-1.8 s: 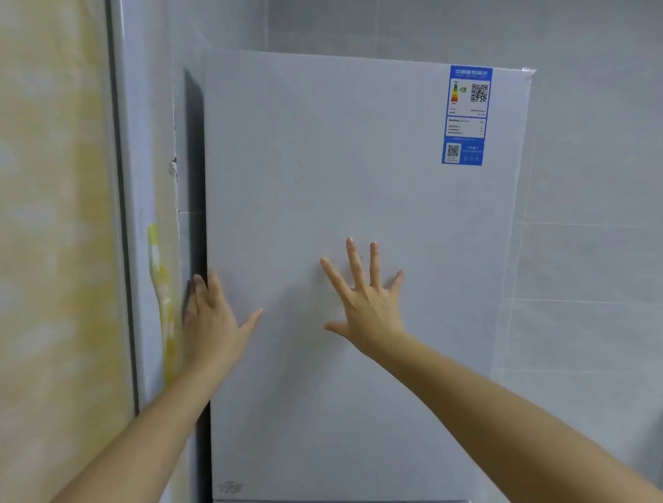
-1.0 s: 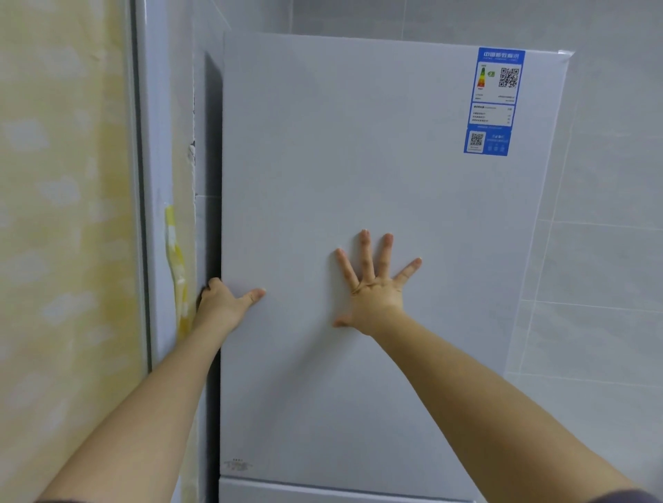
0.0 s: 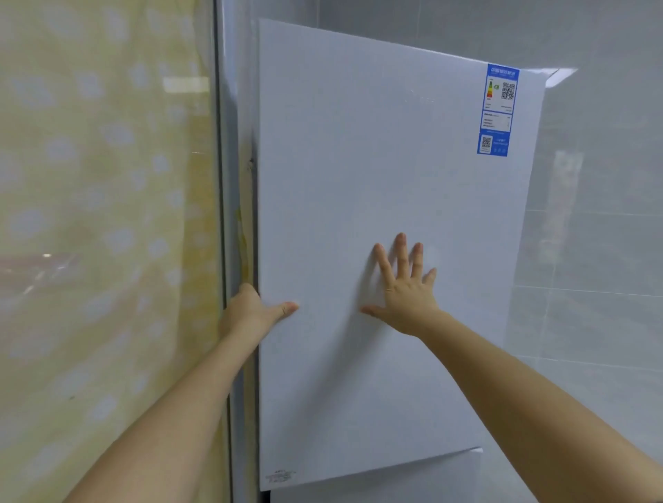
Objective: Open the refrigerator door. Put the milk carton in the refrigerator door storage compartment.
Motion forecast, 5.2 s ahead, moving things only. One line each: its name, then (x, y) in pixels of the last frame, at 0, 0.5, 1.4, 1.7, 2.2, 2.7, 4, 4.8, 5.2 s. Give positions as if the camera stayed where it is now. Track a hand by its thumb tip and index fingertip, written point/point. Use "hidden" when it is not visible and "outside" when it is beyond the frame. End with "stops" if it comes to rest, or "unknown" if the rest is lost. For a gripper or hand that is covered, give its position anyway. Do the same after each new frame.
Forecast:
white refrigerator door: (399, 259) (412, 286) (476, 333) (526, 331) (623, 358) outside outside outside outside
left hand: (297, 301)/(255, 297) (312, 346)/(276, 354) (356, 421)/(357, 410) (413, 469)/(404, 465) outside/(517, 474) outside outside (580, 396)/(557, 387) (576, 397)/(555, 390)
right hand: (359, 305)/(382, 242) (268, 245)/(342, 190) (437, 306)/(501, 215) (532, 358)/(637, 244) outside outside outside outside outside

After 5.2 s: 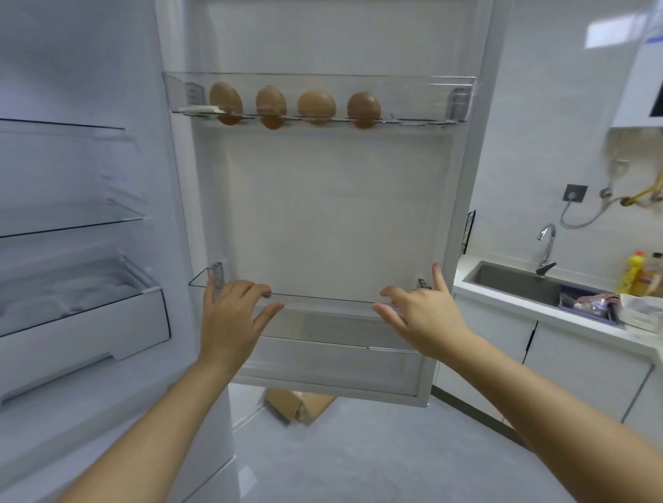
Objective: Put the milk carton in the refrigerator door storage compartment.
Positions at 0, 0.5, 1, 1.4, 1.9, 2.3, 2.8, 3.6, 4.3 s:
left hand: (280, 297)/(266, 298) (280, 297)/(268, 295) (281, 297)/(268, 286) (315, 308)/(297, 273) (498, 372)/(468, 310) outside outside unknown
right hand: (377, 303)/(383, 289) (376, 302)/(385, 293) (380, 302)/(384, 290) (398, 312)/(400, 276) (557, 376)/(573, 326) outside unknown

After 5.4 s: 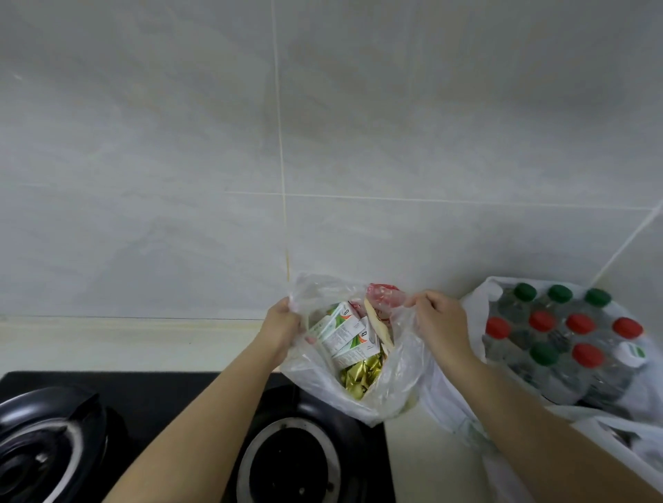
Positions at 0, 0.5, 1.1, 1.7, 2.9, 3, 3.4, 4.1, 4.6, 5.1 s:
clear plastic grocery bag: (352, 351) (398, 409) outside outside outside stops
small white milk carton: (337, 326) (337, 326) (337, 326) (337, 326) outside outside (425, 491) outside outside outside
small white milk carton: (355, 345) (355, 345) (355, 345) (355, 345) outside outside outside outside outside outside
left hand: (298, 332)/(314, 310) (323, 355)/(333, 338) outside outside outside outside outside outside outside outside
right hand: (423, 302)/(404, 308) (496, 336)/(468, 338) outside outside outside outside outside outside outside outside

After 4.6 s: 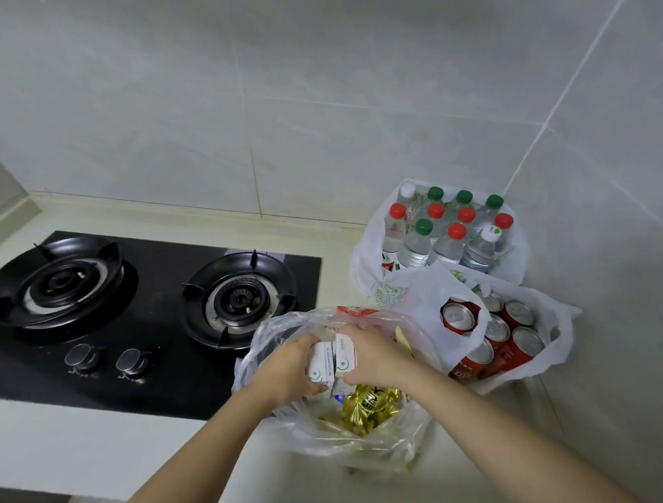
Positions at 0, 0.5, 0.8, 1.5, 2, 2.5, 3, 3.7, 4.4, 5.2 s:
small white milk carton: (320, 365) (221, 391) (140, 500) (143, 477) (158, 469) (89, 467) outside hidden hidden hidden
small white milk carton: (345, 361) (274, 355) (207, 445) (202, 447) (216, 444) (168, 430) outside hidden hidden hidden
left hand: (326, 384)/(320, 342) (254, 397)/(226, 336) (187, 482)/(160, 434) (171, 492)/(154, 433) (181, 494)/(170, 439) (123, 488)/(103, 429) outside unknown
right hand: (344, 376)/(335, 328) (258, 392)/(245, 338) (189, 485)/(187, 439) (189, 489)/(192, 414) (207, 487)/(211, 428) (155, 486)/(152, 417) outside unknown

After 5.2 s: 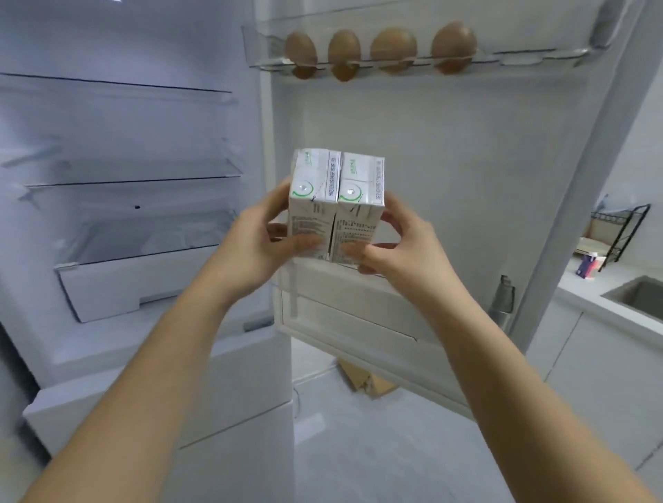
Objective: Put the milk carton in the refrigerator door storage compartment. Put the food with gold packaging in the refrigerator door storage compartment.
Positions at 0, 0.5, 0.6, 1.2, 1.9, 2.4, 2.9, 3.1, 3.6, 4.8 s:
small white milk carton: (313, 202) (304, 220) (305, 229) (292, 255) (283, 264) (282, 244) (282, 244) hidden hidden hidden
small white milk carton: (358, 207) (324, 225) (322, 234) (303, 257) (302, 250) (302, 250) (302, 250) hidden hidden hidden
left hand: (316, 239)/(319, 189) (293, 235)/(307, 202) (294, 239)/(307, 211) (280, 247)/(297, 233) (293, 238)/(301, 228) (338, 253)/(347, 226) (552, 375)/(547, 322) outside outside unknown
right hand: (348, 246)/(357, 189) (302, 246)/(320, 216) (302, 252)/(307, 222) (297, 254)/(312, 239) (296, 235)/(324, 211) (364, 243)/(386, 231) (612, 397)/(644, 350) outside unknown

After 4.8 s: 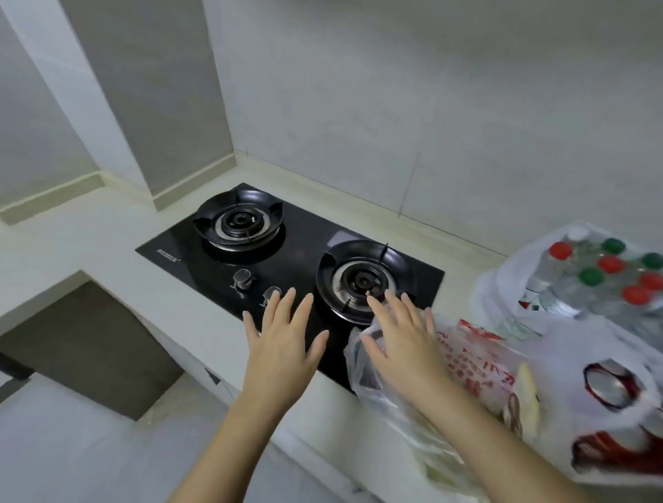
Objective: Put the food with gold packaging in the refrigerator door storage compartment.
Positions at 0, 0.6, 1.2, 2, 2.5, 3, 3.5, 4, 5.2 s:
gold foil food packet: hidden (465, 415) (474, 424) (452, 359) (412, 335) (351, 331) (208, 374) outside hidden
cream shredded coconut pouch: (522, 404) (522, 404) (510, 433) (482, 375) (435, 308) (384, 288) (271, 297) (168, 336) hidden
left hand: (325, 324)/(309, 288) (443, 394)/(439, 367) (482, 433)/(463, 381) (470, 361)/(441, 341) (418, 315)/(407, 315) (338, 312)/(351, 304) (192, 350)/(221, 337) outside/(58, 436) unknown
right hand: (362, 327)/(369, 289) (471, 400)/(463, 367) (521, 383)/(519, 350) (515, 342)/(519, 351) (474, 275)/(484, 301) (425, 260)/(401, 263) (314, 298)/(263, 295) (114, 397)/(117, 372) unknown

